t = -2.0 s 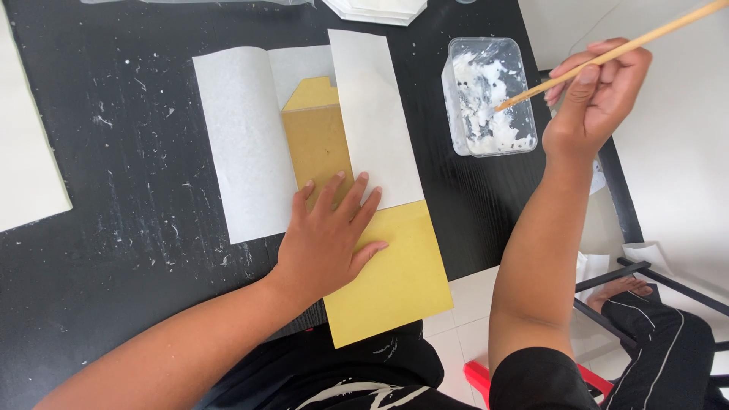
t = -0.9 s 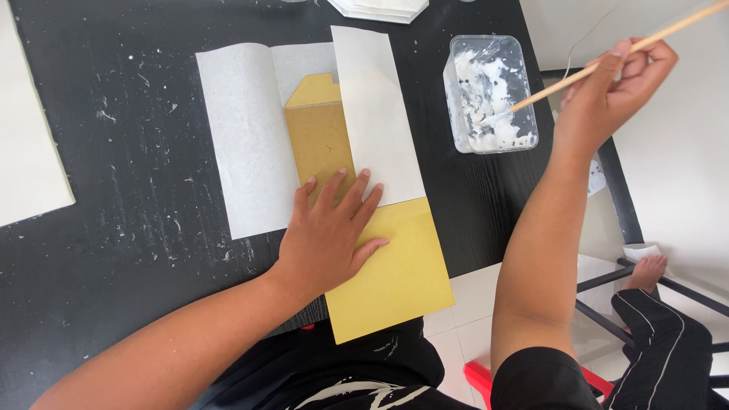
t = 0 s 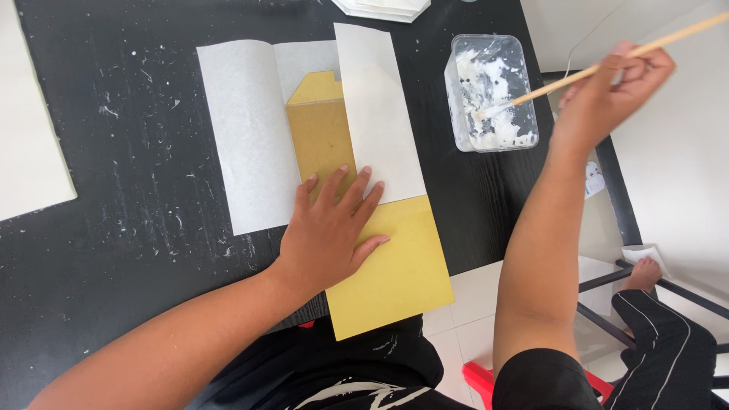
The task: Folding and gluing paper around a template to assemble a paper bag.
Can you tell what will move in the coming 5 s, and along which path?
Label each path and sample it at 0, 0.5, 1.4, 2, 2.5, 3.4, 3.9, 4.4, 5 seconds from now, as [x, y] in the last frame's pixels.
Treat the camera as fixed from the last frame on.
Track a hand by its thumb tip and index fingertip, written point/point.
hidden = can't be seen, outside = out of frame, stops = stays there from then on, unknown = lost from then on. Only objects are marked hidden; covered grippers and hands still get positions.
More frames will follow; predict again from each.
long wooden glue brush: [607, 66] [615, 72] [614, 67] [579, 64] [372, 107] [347, 148] [344, 145] [348, 133] [348, 133]
right hand: [626, 49]/[626, 61] [660, 67]/[663, 41] [639, 56]/[639, 57] [614, 51]/[625, 47] [359, 108]/[375, 100] [331, 157]/[346, 147] [331, 152]/[348, 142] [337, 134]/[353, 128] [331, 137]/[347, 131]

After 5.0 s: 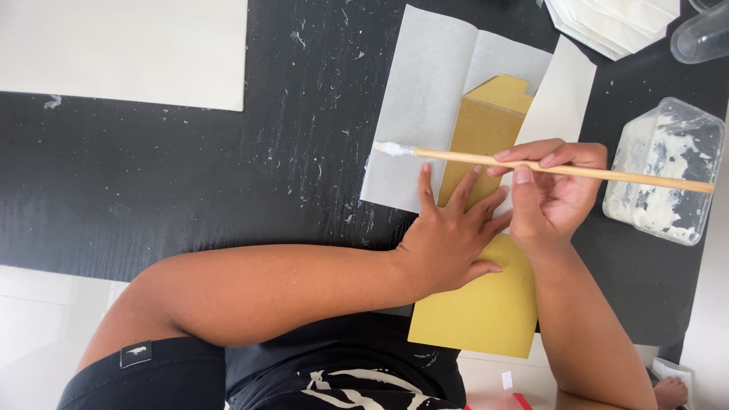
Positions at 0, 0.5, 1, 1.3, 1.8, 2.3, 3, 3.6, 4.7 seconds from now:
long wooden glue brush: [547, 167] [540, 175] [567, 141] [568, 96] [549, 127] [553, 136] [560, 111] [568, 98] [561, 93]
right hand: [522, 162]/[548, 165] [514, 172]/[542, 172] [556, 130]/[588, 126] [543, 93]/[568, 85] [516, 131]/[542, 118] [514, 143]/[538, 132] [521, 110]/[546, 106] [533, 90]/[555, 92] [524, 88]/[549, 86]

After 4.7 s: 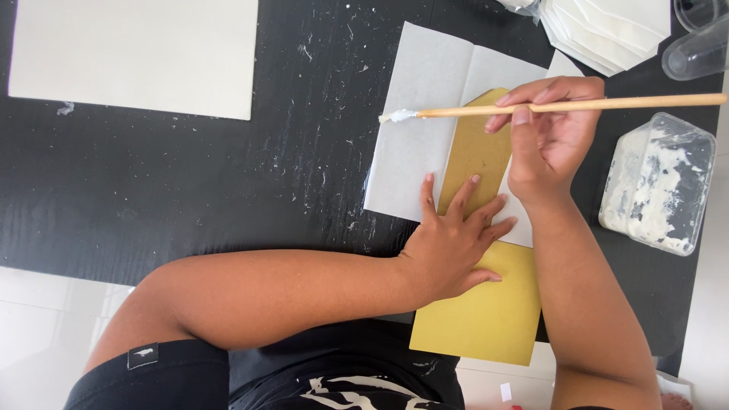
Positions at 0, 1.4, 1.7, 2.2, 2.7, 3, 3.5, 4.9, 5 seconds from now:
long wooden glue brush: [556, 107] outside outside outside outside outside outside outside outside
right hand: [521, 102]/[545, 101] outside outside outside outside outside outside outside outside

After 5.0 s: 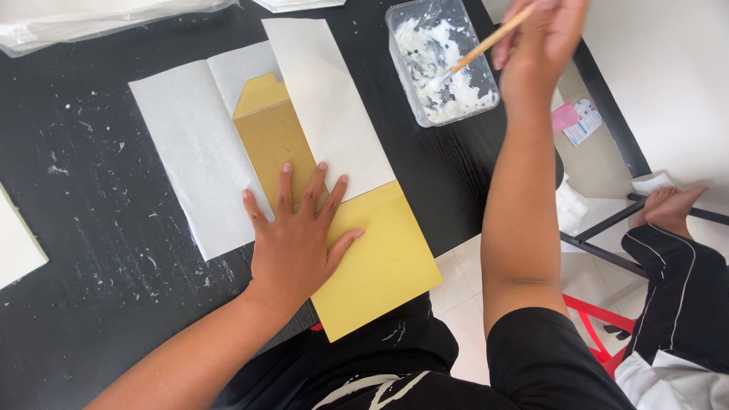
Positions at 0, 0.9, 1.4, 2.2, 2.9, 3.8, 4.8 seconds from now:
long wooden glue brush: [501, 32] [499, 31] [518, 31] [509, 33] [502, 34] [559, 1] [184, 38]
right hand: outside [541, 0]/outside outside [531, 7]/outside [522, 15]/outside outside [175, 34]/[163, 17]

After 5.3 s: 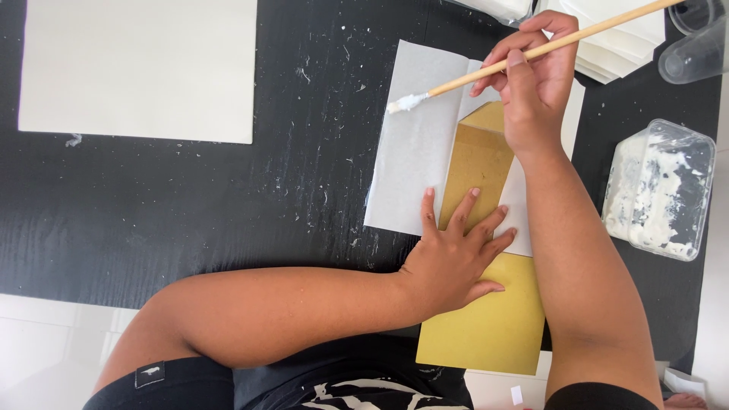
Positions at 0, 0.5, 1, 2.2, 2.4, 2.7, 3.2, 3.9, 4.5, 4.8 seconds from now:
long wooden glue brush: [535, 52] [540, 49] [521, 64] [559, 47] [522, 61] [565, 45] [569, 44] [547, 44] [562, 41] [569, 44]
right hand: [512, 50]/[524, 33] [511, 48]/[521, 33] [483, 71]/[496, 52] [523, 43]/[540, 27] [491, 60]/[507, 42] [517, 39]/[536, 26] [512, 43]/[525, 30] [509, 45]/[520, 34] [506, 42]/[516, 41] [519, 43]/[532, 44]

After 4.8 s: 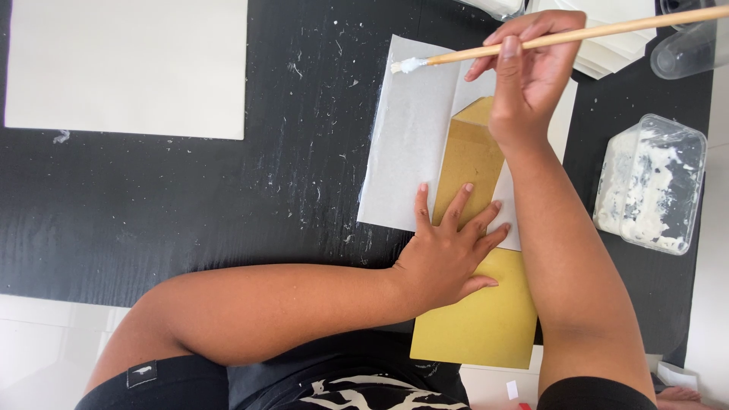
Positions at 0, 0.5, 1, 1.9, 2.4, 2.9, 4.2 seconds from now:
long wooden glue brush: [560, 38] [563, 37] [564, 44] [530, 48] [713, 70] outside [704, 152]
right hand: [511, 37]/[524, 38] [508, 39]/[519, 38] [508, 39]/[520, 39] [482, 41]/[488, 41] outside outside [520, 149]/[547, 107]

